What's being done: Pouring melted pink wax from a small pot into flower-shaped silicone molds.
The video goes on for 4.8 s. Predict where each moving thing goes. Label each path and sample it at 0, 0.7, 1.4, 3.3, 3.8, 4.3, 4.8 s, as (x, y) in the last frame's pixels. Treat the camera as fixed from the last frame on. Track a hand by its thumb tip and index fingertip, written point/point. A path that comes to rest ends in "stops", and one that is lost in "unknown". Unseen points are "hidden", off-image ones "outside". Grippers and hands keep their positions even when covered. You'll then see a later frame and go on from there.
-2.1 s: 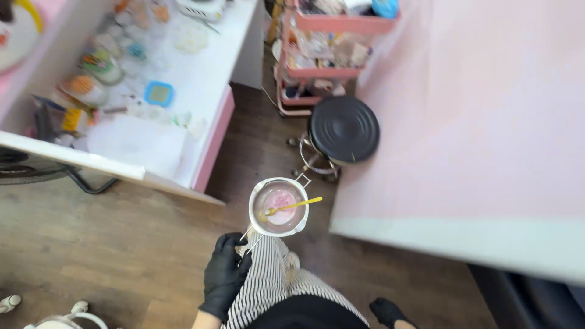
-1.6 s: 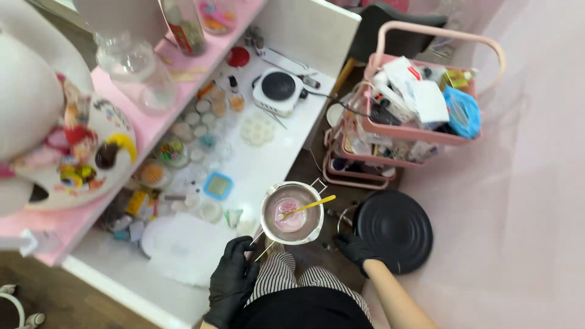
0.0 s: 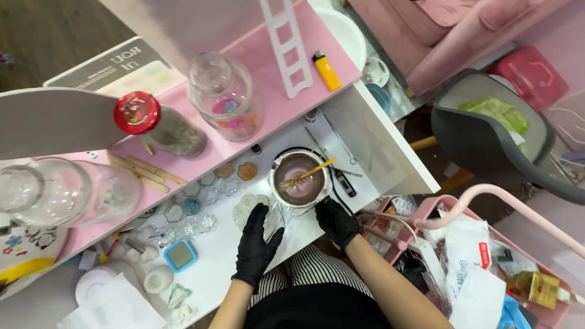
left hand: (280, 232)/(265, 207) (282, 232)/(273, 205) (271, 234)/(256, 208) (262, 257)/(259, 252) (225, 192)/(212, 177) (227, 167)/(209, 150) (252, 198)/(241, 183)
right hand: (326, 211)/(325, 206) (326, 205)/(322, 212) (340, 203)/(330, 210) unknown

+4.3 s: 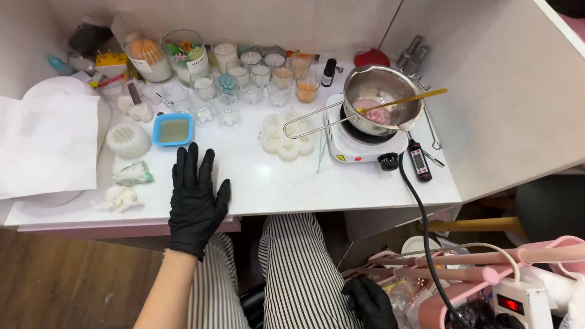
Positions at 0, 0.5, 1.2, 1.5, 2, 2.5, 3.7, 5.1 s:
long gold stirring spoon: (402, 101) (402, 101) (402, 101) (386, 201) (411, 220) (393, 220) (428, 205) (410, 229)
left hand: (227, 184)/(209, 151) (255, 241)/(247, 210) (277, 265)/(284, 248) (271, 267)/(277, 256) (244, 287)/(246, 276) outside/(241, 323) (228, 325)/(232, 307) (233, 313)/(241, 294)

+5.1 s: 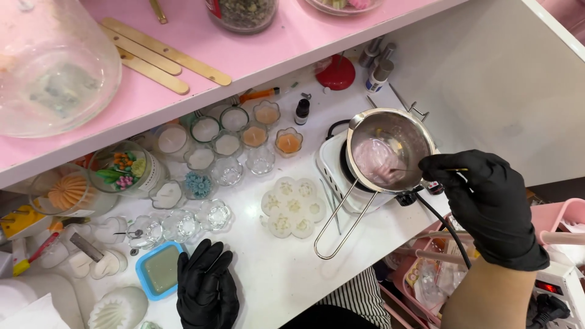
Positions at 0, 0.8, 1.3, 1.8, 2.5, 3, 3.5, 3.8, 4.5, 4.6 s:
long gold stirring spoon: (425, 169) (413, 162) (406, 160) (417, 158) (418, 161) (433, 153) (419, 149) (425, 153) (414, 157) (418, 151)
right hand: (443, 174)/(428, 159) (423, 172)/(417, 158) (423, 167)/(417, 157) (428, 159)/(420, 150) (436, 155)/(429, 149) (444, 152)/(438, 144) (428, 156)/(419, 145) (431, 162)/(424, 152) (420, 160)/(414, 146) (423, 158)/(420, 144)

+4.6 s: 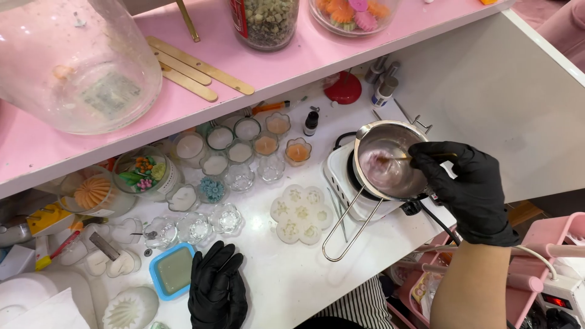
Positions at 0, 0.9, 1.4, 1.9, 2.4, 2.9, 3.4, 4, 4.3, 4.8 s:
small steel melting pot with wire handle: (393, 160) (393, 160) (393, 160) (403, 168) (411, 171) (409, 169) (412, 170) (411, 172) (408, 170) (398, 165)
long gold stirring spoon: (416, 158) (426, 162) (446, 166) (473, 174) (459, 185) (463, 185) (454, 190) (474, 188) (460, 195) (464, 191)
left hand: (231, 274)/(240, 256) (231, 275)/(241, 257) (318, 249)/(306, 200) (377, 241)/(370, 197) (385, 247)/(377, 202) (381, 245)/(374, 201) (386, 248)/(379, 201) (380, 248)/(374, 201) (378, 247)/(372, 200) (373, 242)/(366, 201)
right hand: (421, 164)/(418, 151) (434, 171)/(426, 157) (453, 173)/(449, 161) (499, 177)/(491, 166) (486, 184)/(473, 178) (498, 185)/(486, 177) (482, 187)/(470, 182) (500, 191)/(494, 184) (484, 201)/(482, 193) (483, 200)/(484, 191)

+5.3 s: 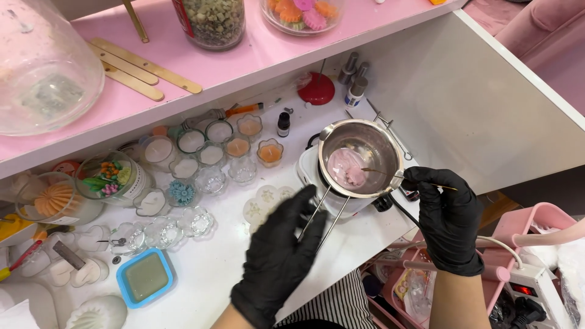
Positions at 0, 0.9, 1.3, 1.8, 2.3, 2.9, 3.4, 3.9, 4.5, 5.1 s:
long gold stirring spoon: (409, 179) (391, 175) (386, 174) (377, 167) (381, 169) (389, 165) (377, 151) (376, 154) stops
left hand: (319, 220)/(310, 190) (203, 250)/(204, 237) (197, 253)/(198, 241) (198, 254)/(201, 240) (199, 254)/(202, 239) (199, 255)/(202, 241) (198, 256)/(202, 241) (200, 255)/(203, 241) (214, 238)/(218, 221) (210, 242)/(216, 226)
right hand: (421, 185)/(423, 175) (404, 179)/(397, 168) (396, 176)/(392, 167) (392, 169)/(383, 161) (397, 170)/(390, 160) (407, 164)/(395, 156) (395, 150)/(386, 145) (394, 152)/(384, 148) (393, 151)/(382, 147) (393, 159)/(382, 153)

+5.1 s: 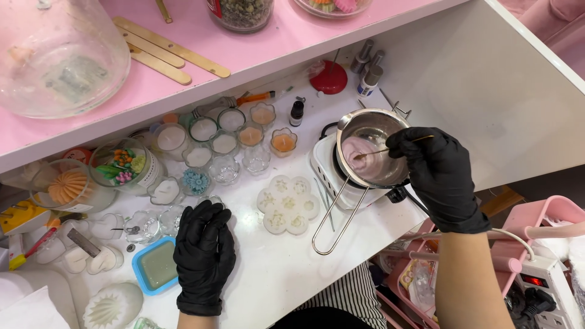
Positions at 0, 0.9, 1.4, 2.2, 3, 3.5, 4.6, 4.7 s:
long gold stirring spoon: (395, 147) (406, 146) (400, 145) (389, 146) (401, 147) (408, 138) (396, 144) (399, 144)
right hand: (413, 150)/(403, 143) (423, 149)/(409, 141) (418, 151)/(404, 139) (407, 149)/(391, 139) (413, 146)/(401, 134) (430, 140)/(418, 128) (406, 146)/(406, 138) (406, 146)/(406, 137)

